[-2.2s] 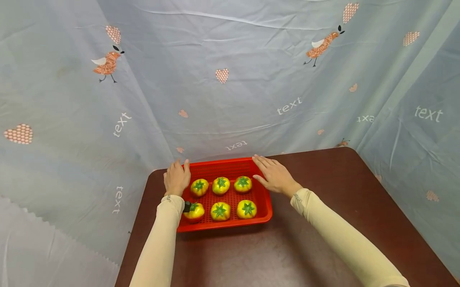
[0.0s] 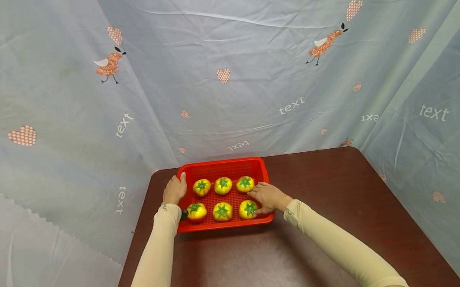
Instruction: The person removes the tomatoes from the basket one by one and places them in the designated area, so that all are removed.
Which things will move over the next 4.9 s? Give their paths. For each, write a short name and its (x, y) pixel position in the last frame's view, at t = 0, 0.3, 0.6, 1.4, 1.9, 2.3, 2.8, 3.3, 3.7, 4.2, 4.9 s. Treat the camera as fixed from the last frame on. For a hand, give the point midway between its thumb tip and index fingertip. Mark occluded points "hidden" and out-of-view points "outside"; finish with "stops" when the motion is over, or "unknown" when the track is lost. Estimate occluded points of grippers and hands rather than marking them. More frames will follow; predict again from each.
yellow tomato with green leaves: (249, 210) (249, 210) (248, 210) (248, 207) (248, 202) (249, 194) (254, 184) (259, 177) (267, 168) (280, 160) (289, 161)
right hand: (240, 203) (240, 206) (238, 208) (237, 204) (237, 198) (238, 191) (243, 182) (249, 174) (256, 166) (270, 158) (278, 159)

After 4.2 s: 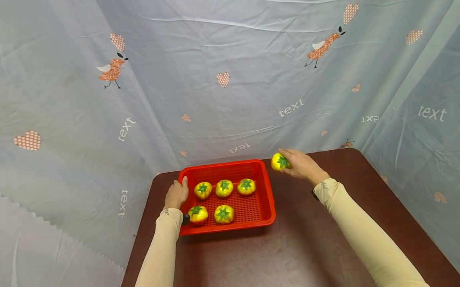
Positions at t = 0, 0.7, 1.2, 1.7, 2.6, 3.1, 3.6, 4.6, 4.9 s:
yellow tomato with green leaves: (280, 162) (289, 163) (289, 172) (284, 178) (282, 187) stops
right hand: (270, 160) (279, 161) (278, 169) (273, 176) (271, 184) stops

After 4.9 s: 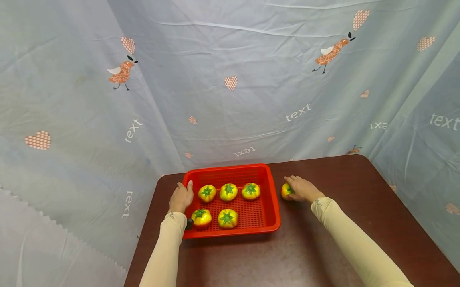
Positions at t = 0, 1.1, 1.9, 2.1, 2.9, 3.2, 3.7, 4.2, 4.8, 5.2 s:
right hand: (275, 186) (263, 176) (252, 176) (249, 177) (243, 182) (242, 185) stops

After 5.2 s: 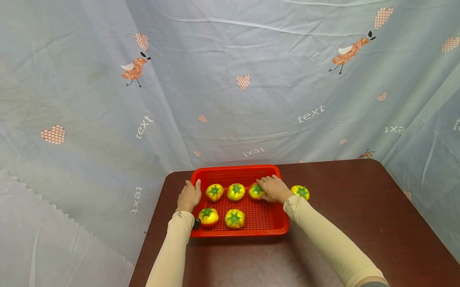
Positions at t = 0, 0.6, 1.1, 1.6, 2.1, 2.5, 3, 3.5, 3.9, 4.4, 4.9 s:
yellow tomato with green leaves: (257, 191) (257, 186) (260, 181) (265, 177) (271, 173) (275, 172) (286, 170) (299, 170) (307, 172) (318, 177) (323, 186)
right hand: (248, 188) (248, 184) (250, 179) (255, 175) (261, 172) (265, 170) (276, 168) (289, 168) (298, 170) (308, 176) (312, 184)

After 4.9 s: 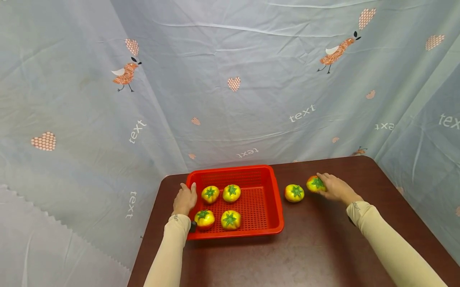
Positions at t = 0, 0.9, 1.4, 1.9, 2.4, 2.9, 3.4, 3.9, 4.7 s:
right hand: (306, 182) (303, 187) (304, 186) (305, 187) (305, 187) (305, 186) (308, 177) (308, 173) (299, 172)

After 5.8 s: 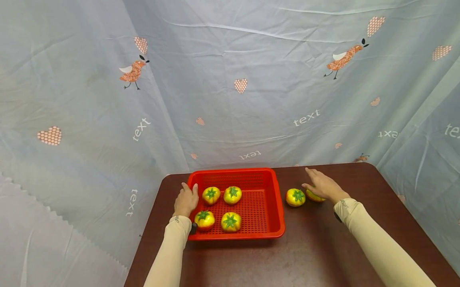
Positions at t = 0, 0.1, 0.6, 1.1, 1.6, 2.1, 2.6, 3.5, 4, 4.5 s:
right hand: (294, 177) (293, 176) (286, 175) (280, 175) (276, 175) (272, 176) (270, 176) (264, 176) (260, 176) (253, 177)

